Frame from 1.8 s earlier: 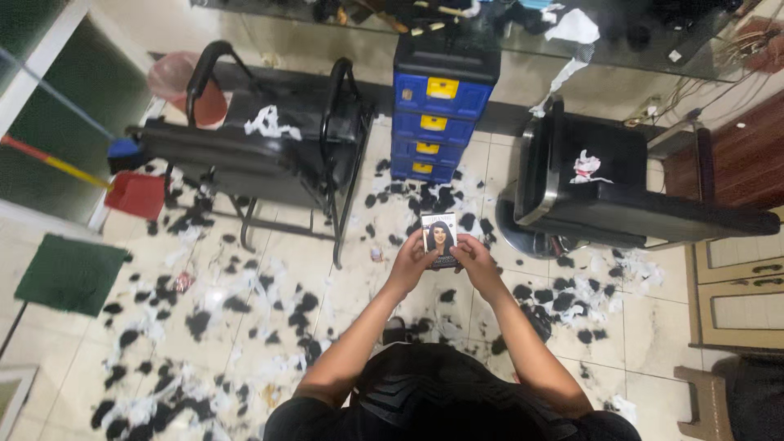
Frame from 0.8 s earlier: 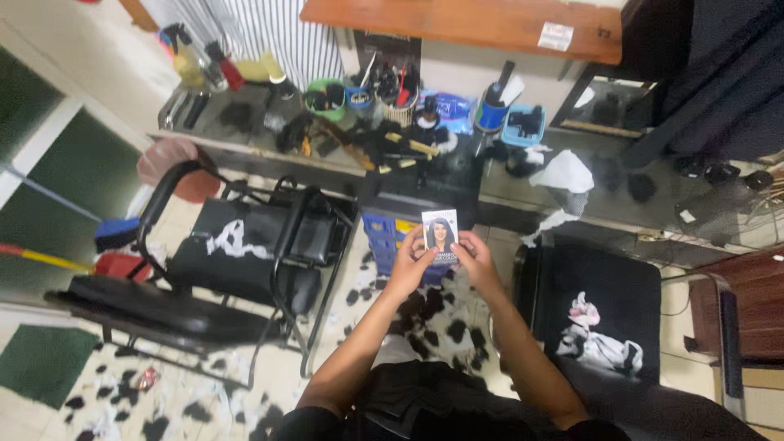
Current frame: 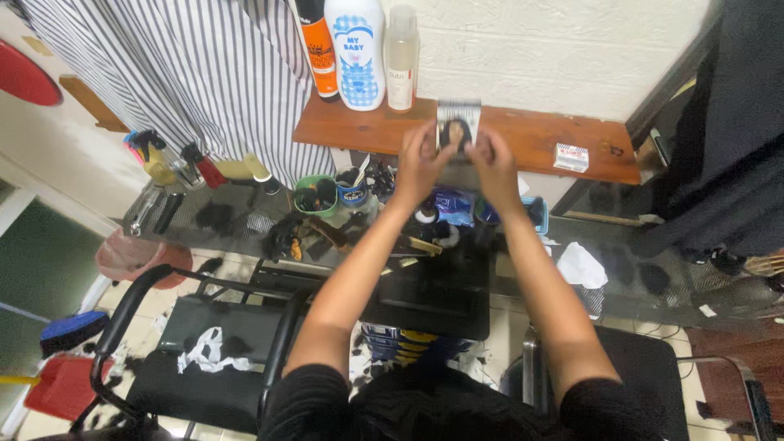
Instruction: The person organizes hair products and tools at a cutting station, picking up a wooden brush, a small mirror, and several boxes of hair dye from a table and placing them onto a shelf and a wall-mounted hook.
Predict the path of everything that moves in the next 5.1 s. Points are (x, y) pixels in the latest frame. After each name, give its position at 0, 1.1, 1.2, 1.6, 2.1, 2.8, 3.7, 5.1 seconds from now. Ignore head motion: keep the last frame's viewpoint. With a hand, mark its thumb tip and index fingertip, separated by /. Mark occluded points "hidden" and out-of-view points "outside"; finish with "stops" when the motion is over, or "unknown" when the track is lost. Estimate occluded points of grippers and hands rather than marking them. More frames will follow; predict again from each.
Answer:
Miranda hair dye box: (457, 130) (442, 80) (443, 78) (448, 78) hidden hidden hidden hidden
left hand: (451, 150)/(433, 121) (448, 102)/(418, 81) (449, 101)/(419, 79) (443, 148)/(440, 125) (394, 320)/(384, 305) outside outside unknown
right hand: (469, 150)/(473, 136) (448, 99)/(454, 78) (450, 96)/(461, 76) (452, 177)/(445, 156) (391, 319)/(371, 318) outside outside unknown

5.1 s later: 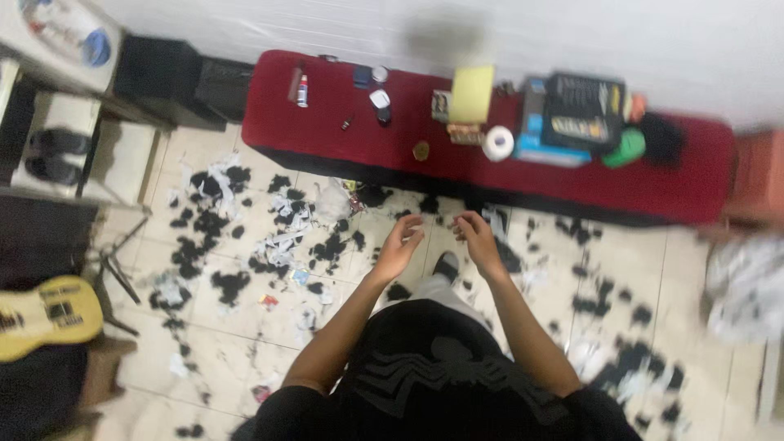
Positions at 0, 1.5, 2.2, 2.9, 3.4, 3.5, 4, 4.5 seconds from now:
Miranda hair dye box: (441, 105) (441, 105) (438, 45) outside (598, 71) (630, 122) (716, 440) outside
left hand: (421, 232)/(419, 216) (438, 120)/(428, 123) (432, 75)/(426, 74) (453, 10)/(450, 2) (565, 95)/(572, 84) (591, 139)/(602, 126) (665, 403)/(673, 401) outside
right hand: (462, 219)/(455, 218) (445, 116)/(446, 117) (450, 61)/(450, 59) (474, 10)/outside (589, 103)/(600, 97) (613, 157)/(626, 154) (668, 439)/outside outside

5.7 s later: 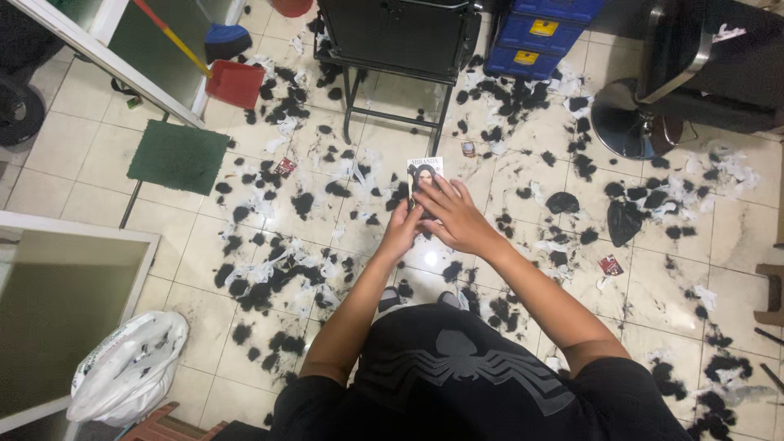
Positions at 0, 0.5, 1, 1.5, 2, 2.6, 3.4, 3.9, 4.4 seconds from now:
Miranda hair dye box: (425, 181) (423, 179) (440, 199) (411, 190) (414, 184) (422, 188) (408, 191) (413, 194) (412, 201)
left hand: (420, 204)/(426, 196) (419, 201)/(425, 193) (437, 215)/(442, 212) (421, 204)/(407, 182) (426, 204)/(415, 179) (429, 204)/(413, 181) (383, 195)/(414, 186) (386, 196)/(406, 179) (409, 197)/(412, 184)
right hand: (430, 219)/(420, 190) (431, 198)/(443, 166) (461, 172)/(437, 164) (426, 210)/(418, 203) (435, 191)/(425, 169) (435, 185)/(433, 162) (409, 230)/(400, 215) (412, 222)/(402, 203) (430, 193)/(431, 166)

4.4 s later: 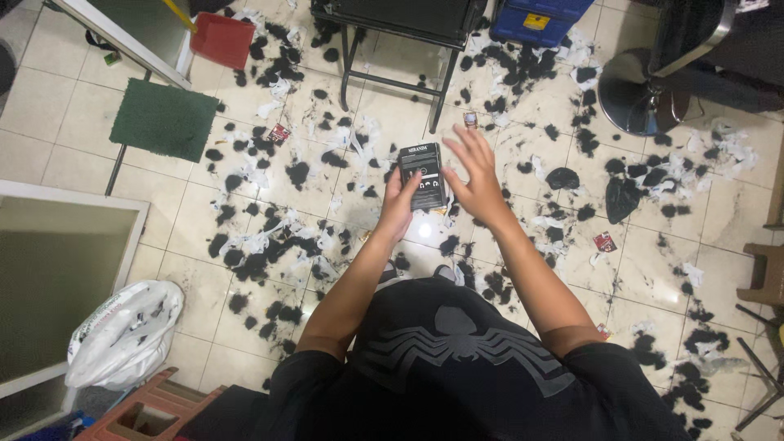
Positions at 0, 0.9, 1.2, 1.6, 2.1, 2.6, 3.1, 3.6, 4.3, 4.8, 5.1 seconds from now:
Miranda hair dye box: (421, 176) (428, 169) (436, 171) (435, 172) (434, 172) (427, 165) (423, 164) (415, 159) (405, 157) (380, 145) (407, 139)
left hand: (419, 172)/(421, 159) (435, 185)/(419, 153) (445, 195)/(420, 151) (445, 197)/(426, 153) (444, 196)/(423, 151) (441, 189)/(417, 145) (440, 180)/(410, 142) (387, 155)/(421, 149) (381, 151)/(411, 146) (357, 143)/(387, 141) (384, 135)/(409, 134)
right hand: (443, 170)/(445, 141) (442, 159)/(444, 125) (449, 163)/(429, 164) (456, 148)/(444, 140) (448, 157)/(429, 153) (456, 147)/(437, 150) (447, 141)/(434, 128) (434, 154)/(429, 130) (424, 125)/(431, 87) (427, 138)/(425, 159) (397, 172)/(403, 123)

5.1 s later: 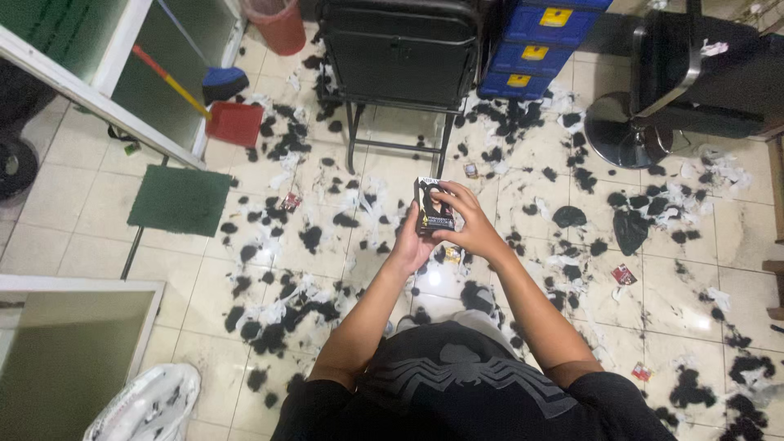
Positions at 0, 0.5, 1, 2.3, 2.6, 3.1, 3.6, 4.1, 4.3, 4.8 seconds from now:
Miranda hair dye box: (435, 207) (525, 161) (572, 106) outside outside outside outside outside outside outside
left hand: (411, 204)/(434, 201) (501, 152)/(516, 148) (569, 113)/(564, 103) outside outside outside outside outside stops
right hand: (431, 240)/(433, 194) (533, 161)/(538, 141) (584, 107)/(585, 90) outside outside outside outside outside stops

